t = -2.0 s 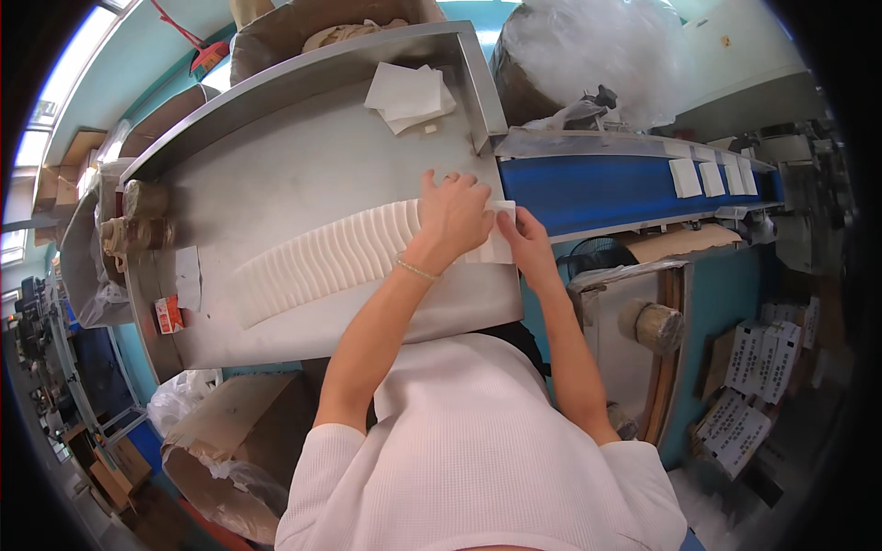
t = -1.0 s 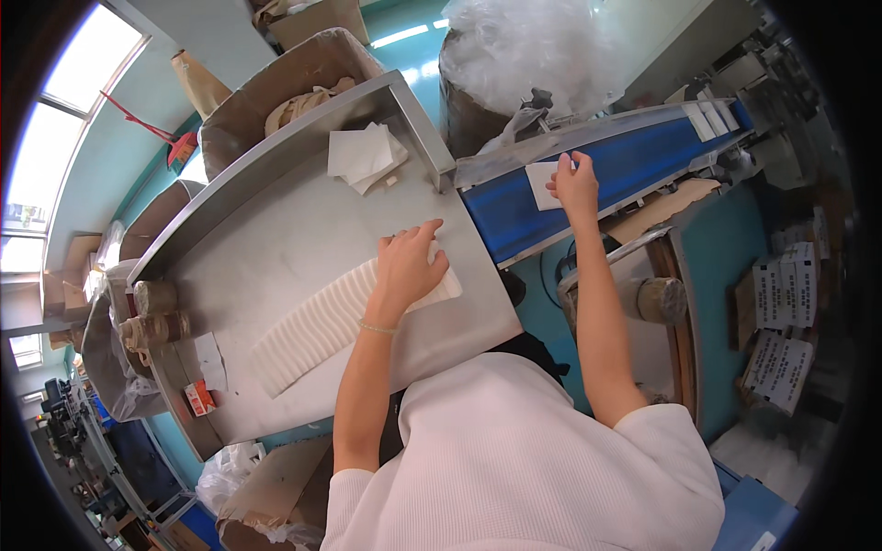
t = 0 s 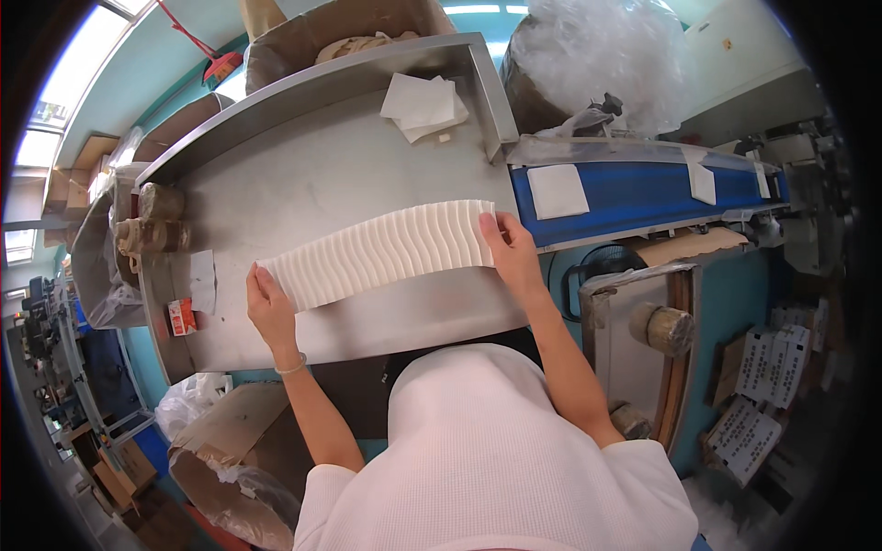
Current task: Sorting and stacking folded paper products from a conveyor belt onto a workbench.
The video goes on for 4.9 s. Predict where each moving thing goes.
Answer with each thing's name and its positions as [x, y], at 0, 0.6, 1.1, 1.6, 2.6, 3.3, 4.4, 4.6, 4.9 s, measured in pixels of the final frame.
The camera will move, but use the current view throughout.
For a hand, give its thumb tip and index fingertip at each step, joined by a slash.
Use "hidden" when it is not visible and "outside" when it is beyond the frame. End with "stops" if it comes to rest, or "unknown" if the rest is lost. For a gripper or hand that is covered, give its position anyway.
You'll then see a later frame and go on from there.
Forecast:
long row of folded white napkins: [383, 249] [404, 247] [411, 249] [425, 247] [423, 253] [420, 250] [451, 236] [433, 238] [431, 232]
folded white napkin bundle: hidden [518, 238] [600, 193] [600, 193] [600, 193] [600, 193] hidden hidden hidden
folded white napkin bundle: hidden hidden [534, 214] [613, 189] [613, 189] [613, 189] hidden hidden hidden
folded white napkin bundle: hidden hidden hidden hidden [521, 242] [635, 185] hidden hidden hidden
left hand: [264, 270]/[258, 262] [324, 262]/[282, 249] [337, 260]/[294, 247] [348, 261]/[305, 247] [368, 264]/[314, 248] [317, 260]/[318, 248] [418, 254]/[361, 230] [415, 254]/[352, 233] [410, 249]/[351, 229]
right hand: [481, 221]/[482, 227] [514, 239]/[508, 234] [525, 232]/[519, 231] [524, 221]/[518, 223] [514, 244]/[506, 243] [497, 229]/[499, 225] [538, 206]/[517, 211] [502, 211]/[488, 209] [515, 218]/[502, 221]

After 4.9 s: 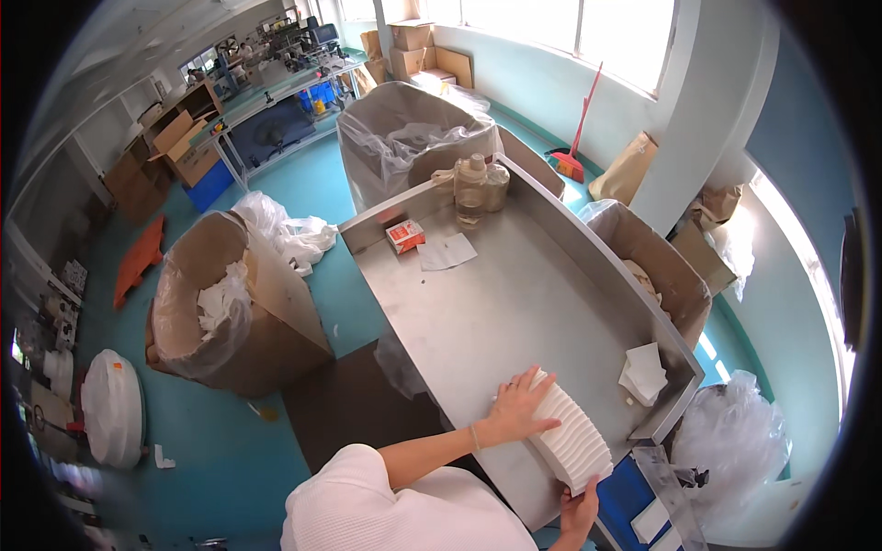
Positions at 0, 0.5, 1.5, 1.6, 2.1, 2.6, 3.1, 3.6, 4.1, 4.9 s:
folded white napkin bundle: hidden hidden hidden hidden hidden hidden [616, 464] [632, 503] hidden hidden
folded white napkin bundle: hidden hidden hidden hidden hidden hidden hidden [584, 475] [652, 498] [652, 498]
left hand: [555, 423]/[550, 374] [558, 431]/[556, 383] [562, 443]/[562, 393] [562, 439]/[560, 389] [568, 462]/[581, 405] [576, 466]/[583, 414] [577, 455]/[586, 410] [569, 468]/[582, 418] [581, 457]/[591, 407] [566, 446]/[584, 406]
right hand: [596, 477]/[586, 471] [595, 460]/[588, 459] [590, 460]/[590, 455] [598, 466]/[589, 457] [562, 465]/[561, 462] [593, 456]/[587, 452] [609, 472]/[594, 467] [579, 480]/[580, 474] [587, 456]/[568, 444] [573, 472]/[593, 452]

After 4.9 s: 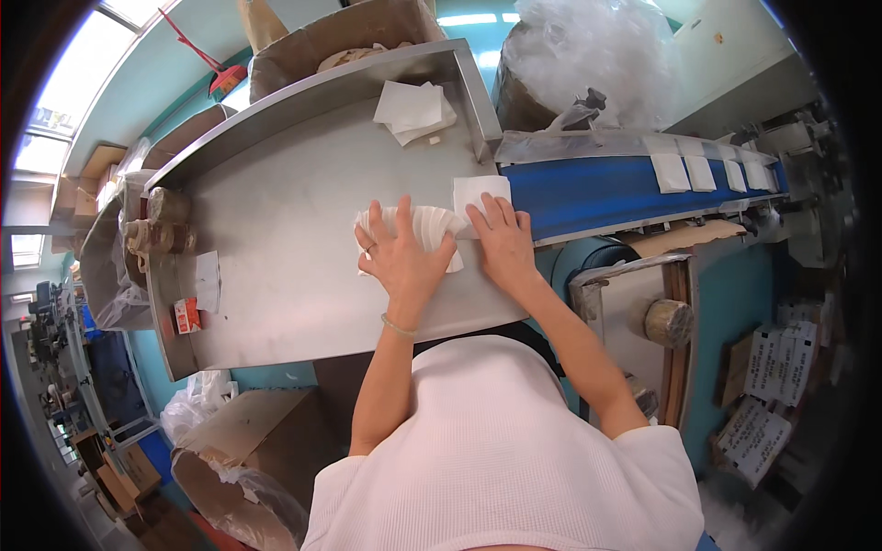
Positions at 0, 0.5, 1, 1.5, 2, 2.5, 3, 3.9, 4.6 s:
long row of folded white napkins: [411, 238] [432, 229] [463, 226] [439, 221] [443, 236] [461, 232] [462, 226] [448, 229] [453, 237]
folded white napkin bundle: [481, 197] [559, 175] [559, 175] hidden hidden hidden hidden hidden hidden
folded white napkin bundle: hidden hidden hidden [512, 199] [532, 184] [532, 184] [532, 184] hidden hidden
folded white napkin bundle: hidden hidden hidden hidden hidden hidden hidden [483, 217] [685, 171]
left hand: [445, 240]/[406, 202] [458, 231]/[398, 196] [473, 235]/[431, 196] [479, 236]/[432, 194] [479, 256]/[428, 205] [475, 249]/[424, 199] [475, 245]/[412, 200] [463, 242]/[409, 198] [475, 251]/[407, 213]
right hand: [487, 240]/[474, 210] [465, 209]/[475, 215] [510, 197]/[503, 201] [525, 203]/[515, 205] [486, 219]/[472, 225] [513, 212]/[504, 221] [501, 213]/[494, 221] [484, 246]/[477, 244] [490, 240]/[481, 239]

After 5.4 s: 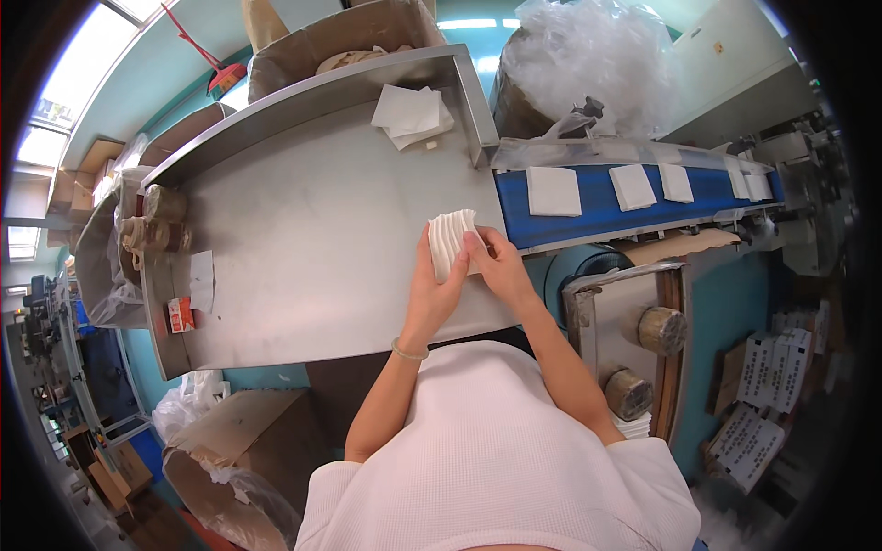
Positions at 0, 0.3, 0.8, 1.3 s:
folded white napkin bundle: hidden [509, 199] [587, 187] [587, 187]
right hand: [467, 239]/[468, 234] [508, 225]/[499, 225] [470, 247]/[458, 256] [460, 235]/[453, 242]

